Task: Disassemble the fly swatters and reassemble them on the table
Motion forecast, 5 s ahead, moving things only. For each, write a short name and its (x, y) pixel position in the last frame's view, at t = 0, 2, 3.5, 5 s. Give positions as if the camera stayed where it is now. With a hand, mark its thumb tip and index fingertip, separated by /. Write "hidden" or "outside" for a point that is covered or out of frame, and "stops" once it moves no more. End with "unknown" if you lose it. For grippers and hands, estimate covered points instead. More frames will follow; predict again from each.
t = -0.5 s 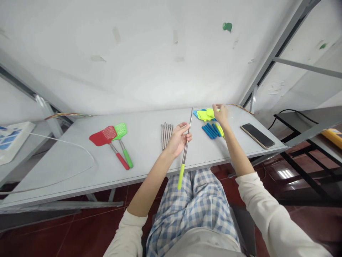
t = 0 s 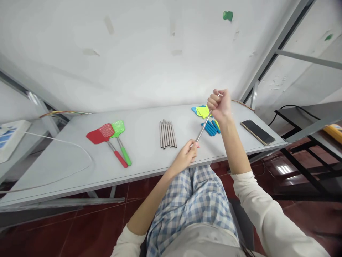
yellow handle grip: (190, 151) hidden (236, 126) (236, 126)
metal rod: (207, 120) (174, 135) (174, 135) hidden
green swatter head: (118, 128) (118, 128) (219, 104) hidden
green handle grip: (126, 156) hidden (167, 186) (169, 192)
metal rod: (120, 142) (120, 142) (195, 141) (177, 145)
left hand: (199, 143)/(199, 148) (133, 146)/(126, 142) (190, 153)/(188, 165) (183, 121)/(178, 121)

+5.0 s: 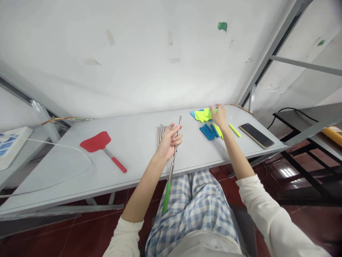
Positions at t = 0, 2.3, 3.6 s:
green handle grip: (167, 198) (166, 136) (222, 131)
metal rod: (175, 149) (178, 139) (175, 136)
left hand: (181, 126)/(176, 125) (168, 142)/(165, 137) (158, 143)/(158, 136)

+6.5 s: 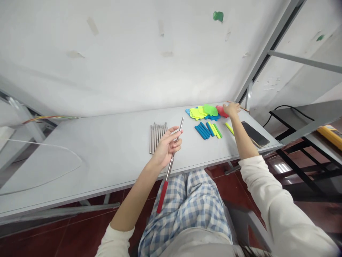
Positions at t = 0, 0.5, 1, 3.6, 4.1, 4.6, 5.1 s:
red handle grip: (162, 197) (184, 172) (181, 131) (226, 126) stops
metal rod: (175, 148) (198, 138) (194, 121) hidden hidden hidden hidden
left hand: (182, 134)/(178, 129) (195, 148)/(193, 152) (178, 130)/(179, 139) unknown
right hand: (219, 103)/(221, 104) (216, 93)/(212, 108) (205, 110)/(202, 113) (228, 129)/(227, 125) (226, 131)/(225, 126) (226, 131)/(225, 126) (224, 132)/(221, 128)

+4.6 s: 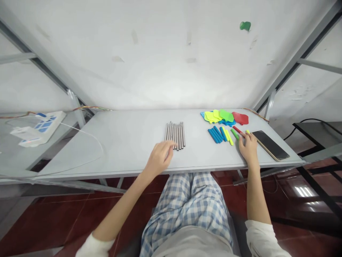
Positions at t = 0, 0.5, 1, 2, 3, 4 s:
metal rod: hidden hidden hidden (167, 128) (183, 132) (179, 127)
bunch of metal rods: (175, 135) (173, 136) (156, 138) stops
blue handle grip: (213, 136) (213, 136) (213, 136) (213, 136) (213, 136) (202, 133)
right hand: (240, 139)/(240, 134) (238, 139)/(236, 134) (214, 138)/(210, 136) (210, 124)/(209, 120) (213, 124)/(211, 123) (205, 134)/(201, 132)

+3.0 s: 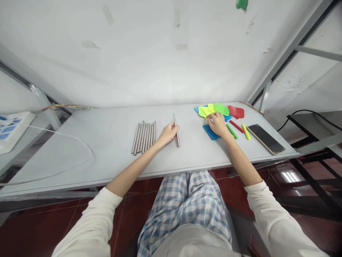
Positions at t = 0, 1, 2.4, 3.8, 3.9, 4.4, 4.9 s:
metal rod: (176, 130) (171, 124) (166, 122) (162, 121) (162, 121) (156, 119) (166, 121)
blue handle grip: (208, 133) (197, 130) (190, 121) (149, 131) (149, 131) (142, 131) (148, 130)
blue swatter head: (197, 110) (197, 110) (197, 110) (195, 110) (192, 111) (179, 126) (194, 110)
left hand: (179, 128)/(176, 129) (168, 124)/(170, 124) (165, 121)/(167, 121) (158, 129)/(157, 133) (158, 129)/(157, 132) (151, 128)/(151, 130) (157, 128)/(161, 122)
right hand: (208, 119)/(206, 119) (200, 131)/(196, 128) (193, 122)/(186, 119) (188, 115)/(189, 114) (181, 118)/(183, 117) (170, 132)/(172, 124) (201, 100)/(197, 107)

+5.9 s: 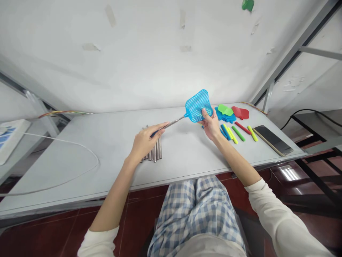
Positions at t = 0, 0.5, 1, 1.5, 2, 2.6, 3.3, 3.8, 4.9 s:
metal rod: hidden hidden hidden hidden hidden (187, 134) (176, 117) (173, 118) (175, 114)
metal rod: (174, 122) (172, 131) (170, 136) (129, 132) (128, 137) stops
blue handle grip: (154, 133) (151, 137) (150, 142) (114, 148) (117, 153) (120, 159) stops
blue swatter head: (199, 106) (198, 121) (195, 124) (145, 109) (134, 122) stops
blue handle grip: (210, 131) (210, 131) (210, 131) (210, 131) (210, 131) (208, 130) (201, 135) (203, 132) (194, 129)
left hand: (164, 130)/(168, 124) (161, 135)/(167, 131) (163, 140)/(167, 137) (125, 140)/(128, 134) (130, 148)/(129, 138) (189, 135)/(185, 136) (180, 117)/(176, 119) (179, 116)/(174, 119) (186, 121)/(182, 121)
right hand: (203, 109)/(204, 106) (194, 126)/(194, 118) (192, 131)/(190, 121) (200, 117)/(197, 120) (165, 145)/(161, 144) (207, 129)/(207, 129) (200, 137)/(198, 134) (201, 134)/(199, 132) (194, 128)/(192, 126)

